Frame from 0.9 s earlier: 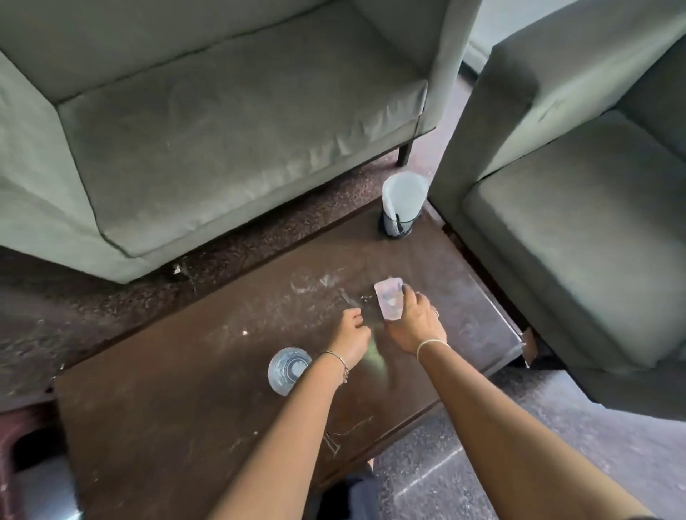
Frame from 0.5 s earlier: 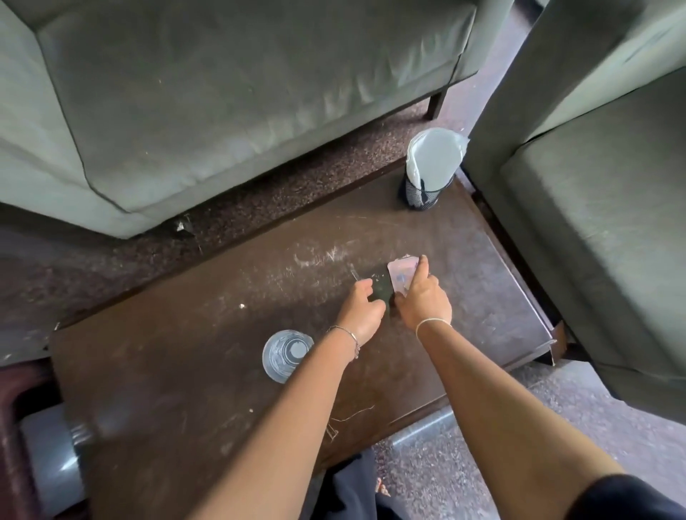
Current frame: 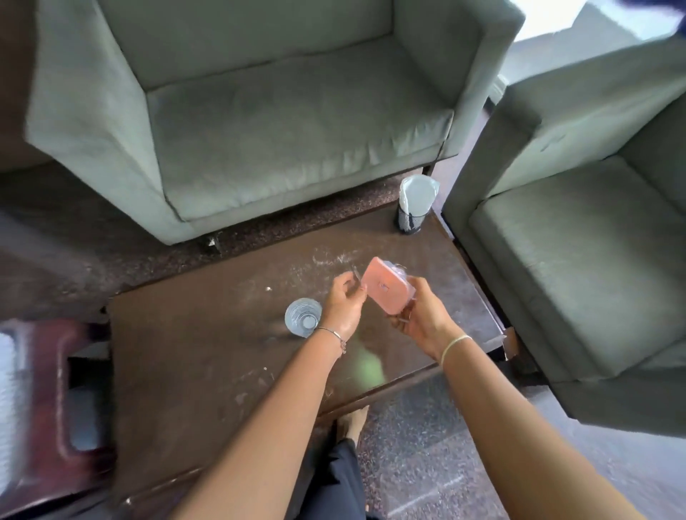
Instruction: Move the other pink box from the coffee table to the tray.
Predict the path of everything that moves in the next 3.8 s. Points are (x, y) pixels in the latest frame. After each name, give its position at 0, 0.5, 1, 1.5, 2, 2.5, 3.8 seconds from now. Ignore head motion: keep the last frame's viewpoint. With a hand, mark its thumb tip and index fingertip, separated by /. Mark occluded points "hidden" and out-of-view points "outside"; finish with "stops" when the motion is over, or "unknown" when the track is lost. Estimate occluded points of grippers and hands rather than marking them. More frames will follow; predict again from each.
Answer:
small pink box with sticker: (387, 285) (175, 378) outside outside outside outside outside
left hand: (363, 288)/(353, 275) (141, 391)/(143, 380) outside outside outside outside outside
right hand: (405, 278)/(387, 284) (192, 347)/(186, 371) outside outside outside outside outside

